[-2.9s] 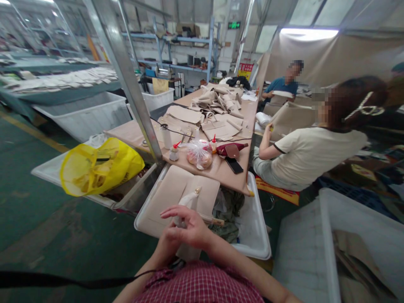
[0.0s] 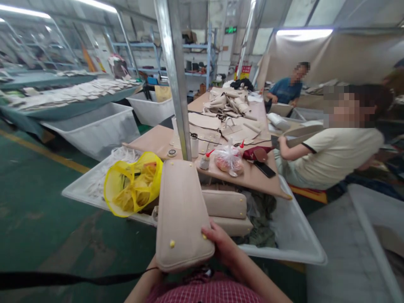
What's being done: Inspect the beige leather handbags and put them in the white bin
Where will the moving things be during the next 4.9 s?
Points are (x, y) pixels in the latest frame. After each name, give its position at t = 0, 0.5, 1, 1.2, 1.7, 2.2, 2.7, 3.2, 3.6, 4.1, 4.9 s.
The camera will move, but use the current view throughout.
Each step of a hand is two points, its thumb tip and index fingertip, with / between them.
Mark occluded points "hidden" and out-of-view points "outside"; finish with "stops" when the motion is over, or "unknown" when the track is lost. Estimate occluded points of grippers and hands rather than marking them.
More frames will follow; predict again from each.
beige leather handbag with flap and gold clasp: (182, 215) (229, 205) (233, 209) (235, 211) (246, 206) (240, 207) (240, 207) (244, 203) (238, 204) (243, 204) (252, 205)
right hand: (204, 230)/(194, 216) (252, 204)/(240, 197) (254, 222)/(250, 213) (260, 218)/(252, 214) (263, 206)/(262, 194) (269, 206)/(262, 202) (271, 210)/(262, 205) (272, 208)/(265, 202) (245, 214)/(242, 200) (255, 207)/(250, 202) (276, 188)/(266, 187)

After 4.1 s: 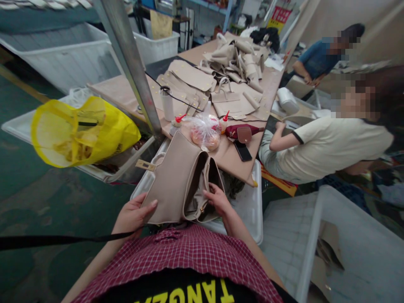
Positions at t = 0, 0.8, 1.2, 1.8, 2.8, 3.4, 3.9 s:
beige leather handbag with flap and gold clasp: (187, 185) (194, 188) (181, 184) (183, 188) (185, 195) (199, 197) (205, 197)
left hand: (162, 202)/(159, 193) (170, 205)/(166, 196) (154, 203)/(153, 194) (156, 207)/(153, 197) (153, 209)/(153, 202) (173, 209)/(170, 200) (186, 214)/(180, 203)
right hand: (204, 190)/(204, 183) (233, 176)/(226, 173) (199, 180)/(200, 177) (195, 197)/(202, 194) (210, 208)/(208, 195) (216, 200)/(216, 192) (203, 202)/(212, 209)

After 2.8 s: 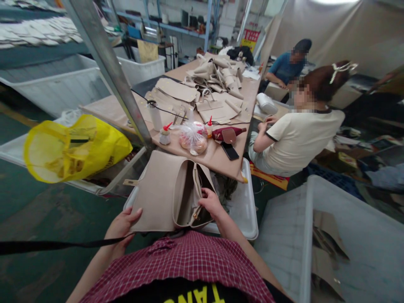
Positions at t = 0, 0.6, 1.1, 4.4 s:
beige leather handbag with flap and gold clasp: (175, 194) (188, 193) (192, 192) (214, 194)
left hand: (145, 210)/(144, 204) (162, 206)/(159, 199) (172, 206)/(168, 198) (159, 202)/(159, 200)
right hand: (199, 203)/(197, 192) (204, 194)/(205, 189) (193, 199)/(201, 204) (222, 202)/(213, 201)

